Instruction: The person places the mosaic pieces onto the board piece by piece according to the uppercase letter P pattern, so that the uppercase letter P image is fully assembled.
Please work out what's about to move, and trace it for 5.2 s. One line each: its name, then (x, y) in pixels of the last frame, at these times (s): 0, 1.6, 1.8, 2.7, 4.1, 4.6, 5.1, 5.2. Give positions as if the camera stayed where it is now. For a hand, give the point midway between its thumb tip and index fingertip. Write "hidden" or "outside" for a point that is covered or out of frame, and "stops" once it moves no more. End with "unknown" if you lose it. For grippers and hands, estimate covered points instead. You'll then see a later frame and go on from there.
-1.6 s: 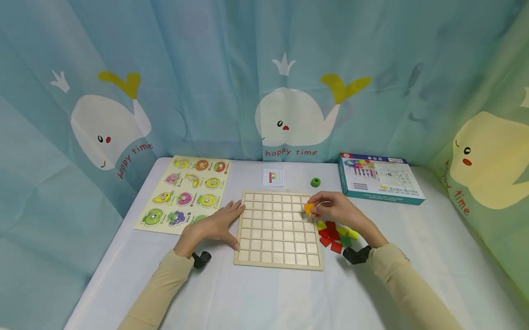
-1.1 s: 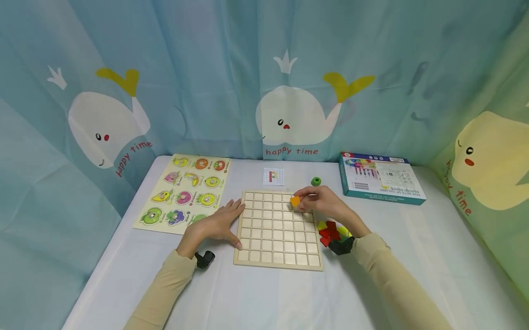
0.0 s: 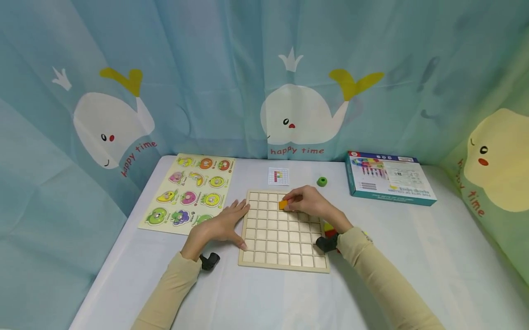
red square tile: hidden hidden hidden (338, 225) (312, 208) (296, 205) (284, 202) (282, 202)
right hand: (294, 205) (309, 208) (319, 213) (346, 226) (321, 208) (306, 205) (295, 202) (293, 201)

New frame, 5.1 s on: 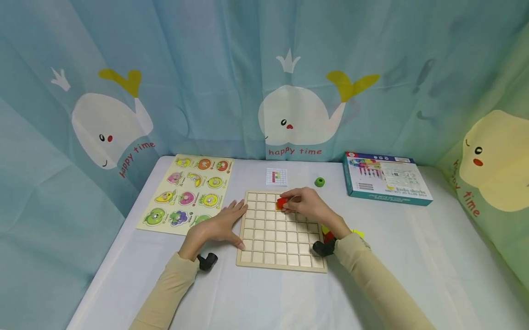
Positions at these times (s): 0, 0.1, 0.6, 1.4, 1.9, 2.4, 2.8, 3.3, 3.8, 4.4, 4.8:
red square tile: (282, 202) (280, 202) (272, 204) stops
red square tile: (328, 235) (328, 235) (328, 235) (328, 235) (328, 235) (328, 235) (328, 235) (328, 235) (329, 233) (330, 231) (318, 225)
right hand: (293, 202) (290, 202) (283, 203) (281, 205) (292, 209) (310, 215) (327, 225) (336, 236) (337, 234) (336, 234) (325, 224)

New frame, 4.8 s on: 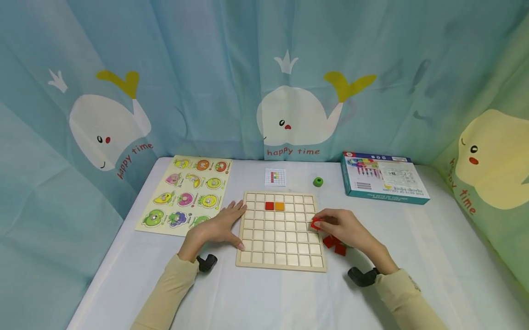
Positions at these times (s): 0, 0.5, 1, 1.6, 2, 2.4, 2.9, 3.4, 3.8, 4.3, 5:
red square tile: (317, 225) (299, 214) (284, 207) (274, 203) (270, 213) stops
right hand: (324, 223) (308, 210) (295, 204) (285, 204) (281, 212) (280, 214) (281, 213) (291, 209) (304, 211) (326, 223) (337, 241)

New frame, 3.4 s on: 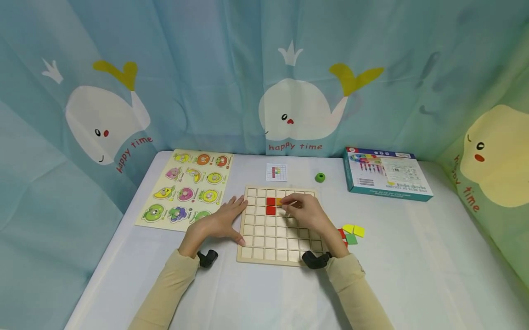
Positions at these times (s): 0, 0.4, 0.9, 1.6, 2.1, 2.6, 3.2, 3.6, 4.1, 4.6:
red square tile: (330, 239) (330, 239) (330, 239) (330, 239) (331, 236) (321, 227) (299, 218) (286, 216) (275, 216) (270, 219)
right hand: (292, 206) (306, 208) (328, 220) (339, 238) (338, 237) (329, 225) (310, 217) (298, 216) (285, 217) (280, 219)

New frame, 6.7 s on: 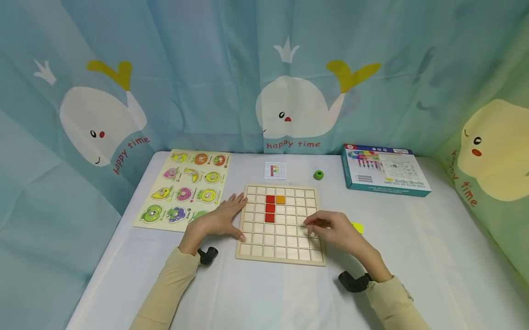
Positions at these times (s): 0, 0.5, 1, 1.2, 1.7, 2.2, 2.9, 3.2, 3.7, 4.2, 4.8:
red square tile: hidden hidden (341, 233) (340, 233) (340, 232) (337, 232) (317, 225) (303, 220) (287, 217) (274, 224) (269, 227)
right hand: (317, 227) (337, 231) (349, 235) (351, 234) (351, 234) (348, 233) (327, 223) (315, 218) (298, 217) (286, 226) (281, 228)

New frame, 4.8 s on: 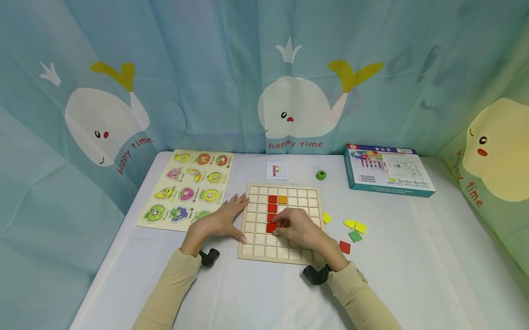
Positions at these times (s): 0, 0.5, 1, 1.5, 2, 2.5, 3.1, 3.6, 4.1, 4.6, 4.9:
red square tile: (345, 247) (345, 247) (345, 247) (345, 247) (345, 247) (345, 246) (338, 239) (313, 231) (288, 223) (283, 225) (279, 233)
right hand: (283, 228) (284, 229) (292, 229) (324, 232) (346, 241) (352, 248) (345, 237) (321, 229) (300, 223) (297, 224) (291, 233)

